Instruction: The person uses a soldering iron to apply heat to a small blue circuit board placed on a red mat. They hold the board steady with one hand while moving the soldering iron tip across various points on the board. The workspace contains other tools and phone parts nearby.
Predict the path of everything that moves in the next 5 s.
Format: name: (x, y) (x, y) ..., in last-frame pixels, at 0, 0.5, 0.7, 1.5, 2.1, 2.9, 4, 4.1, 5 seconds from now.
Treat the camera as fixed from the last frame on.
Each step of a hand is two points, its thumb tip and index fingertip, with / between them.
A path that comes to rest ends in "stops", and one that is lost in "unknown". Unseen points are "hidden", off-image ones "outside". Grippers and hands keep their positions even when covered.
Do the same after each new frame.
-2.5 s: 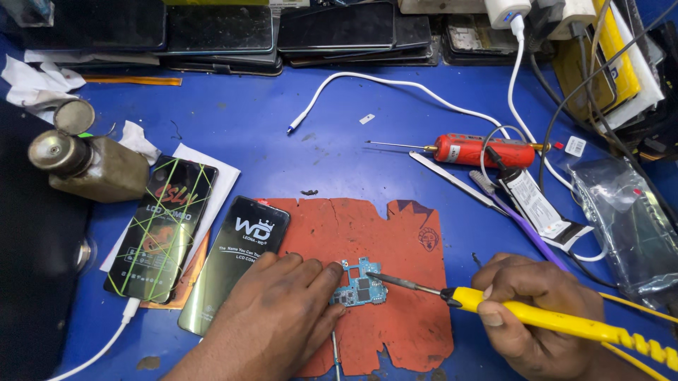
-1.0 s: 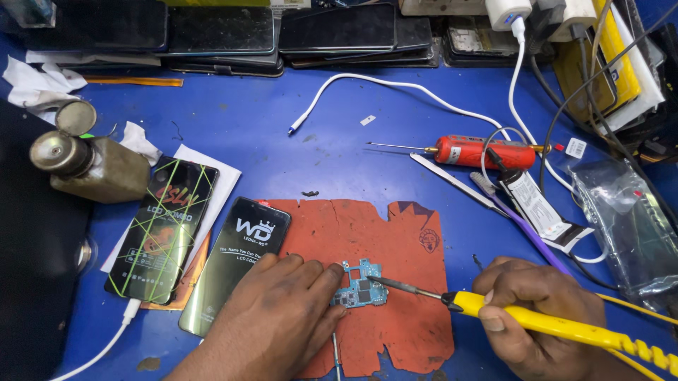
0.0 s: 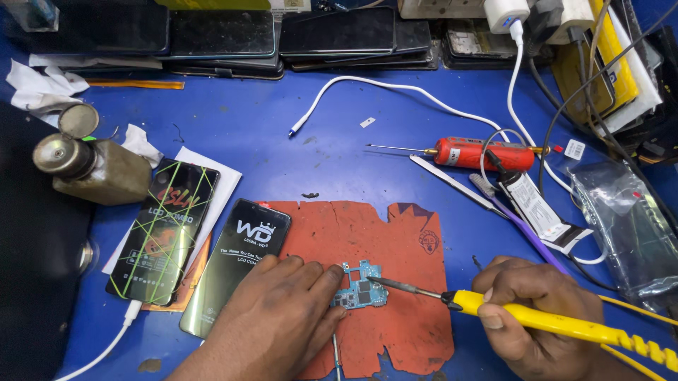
yellow soldering iron: (520, 314) (518, 313) (517, 313) (516, 312) (516, 311) (517, 309) (517, 313) (516, 311) (554, 315)
small blue circuit board: (358, 291) (356, 290) (356, 290) (355, 291) (357, 290) (356, 290) (357, 291) (356, 290) (358, 309)
left hand: (341, 317)/(336, 280) (339, 318)/(334, 280) (340, 318)/(335, 281) (339, 318)/(334, 282) (340, 318)/(334, 278) (340, 317)/(335, 280) (341, 317)/(336, 282) (340, 316)/(334, 281) (320, 323)/(354, 275)
right hand: (485, 302)/(497, 292) (486, 305)/(495, 291) (486, 304)/(495, 291) (483, 304)/(494, 291) (483, 304)/(493, 289) (485, 302)/(494, 289) (482, 305)/(495, 290) (484, 303)/(493, 290) (525, 299)/(529, 297)

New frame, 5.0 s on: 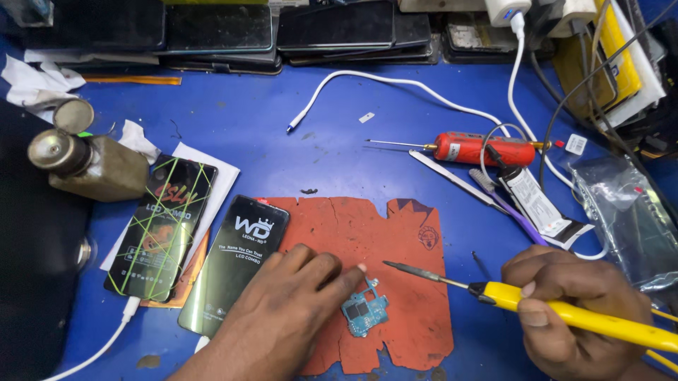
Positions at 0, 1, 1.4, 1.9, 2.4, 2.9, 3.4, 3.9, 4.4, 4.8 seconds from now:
yellow soldering iron: (555, 310) (571, 323) (562, 332) (561, 334) stops
small blue circuit board: (358, 305) (379, 310) stops
left hand: (320, 319)/(354, 271) (335, 339)/(387, 273) (342, 332)/(371, 281) (342, 335)/(368, 282) (341, 333)/(369, 282) (340, 335)/(371, 288) stops
right hand: (525, 295)/(530, 293) (543, 321)/(552, 313) (526, 327)/(537, 313) (533, 337)/(538, 317) (527, 330)/(533, 308) (513, 336)/(534, 337) (516, 333)/(531, 327) (518, 331)/(530, 314) (520, 329)/(538, 332) (521, 327)/(529, 309)

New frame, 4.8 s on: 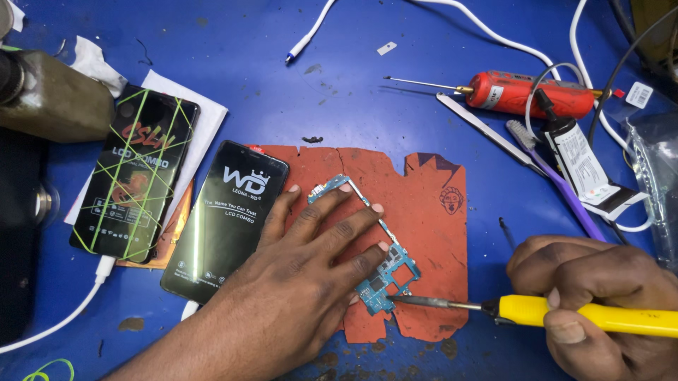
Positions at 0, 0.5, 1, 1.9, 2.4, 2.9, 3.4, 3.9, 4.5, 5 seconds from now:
yellow soldering iron: (588, 316) (590, 316) (589, 316) (571, 307) (573, 306) (577, 284) (579, 279) (576, 284) (573, 287) (562, 286)
left hand: (341, 299)/(381, 252) (342, 300)/(380, 251) (344, 299)/(380, 252) (343, 297)/(380, 249) (344, 298)/(379, 251) (346, 298)/(350, 273) stops
right hand: (546, 303)/(559, 285) (553, 307)/(566, 286) (547, 309)/(558, 292) (533, 298)/(548, 286) (541, 293)/(554, 280) (554, 268)/(562, 261) (550, 263)/(563, 257) (549, 267)/(560, 258) (545, 273)/(554, 264) (530, 270)/(540, 263)

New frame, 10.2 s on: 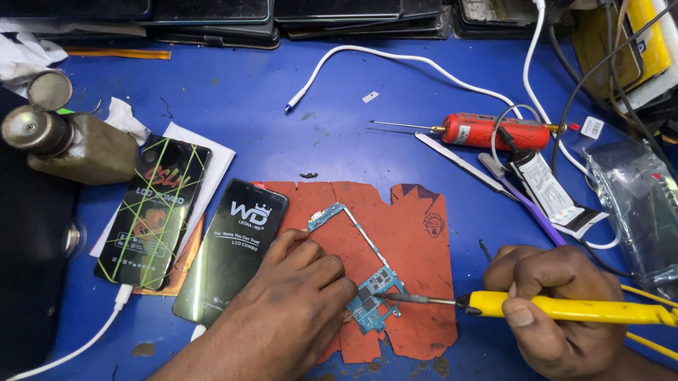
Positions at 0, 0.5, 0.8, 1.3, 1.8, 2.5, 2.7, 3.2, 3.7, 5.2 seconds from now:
yellow soldering iron: (541, 307) (541, 307) (541, 306) (541, 307) (543, 307) (545, 309) (545, 310) (542, 305) (547, 305) (545, 291)
right hand: (513, 296)/(521, 287) (513, 295)/(523, 288) (514, 292)/(523, 288) (515, 295)/(523, 288) (515, 294)/(524, 287) (514, 294)/(526, 290) (515, 295)/(527, 289) (509, 293)/(521, 289) (517, 292)/(527, 288) (516, 277)/(526, 276)

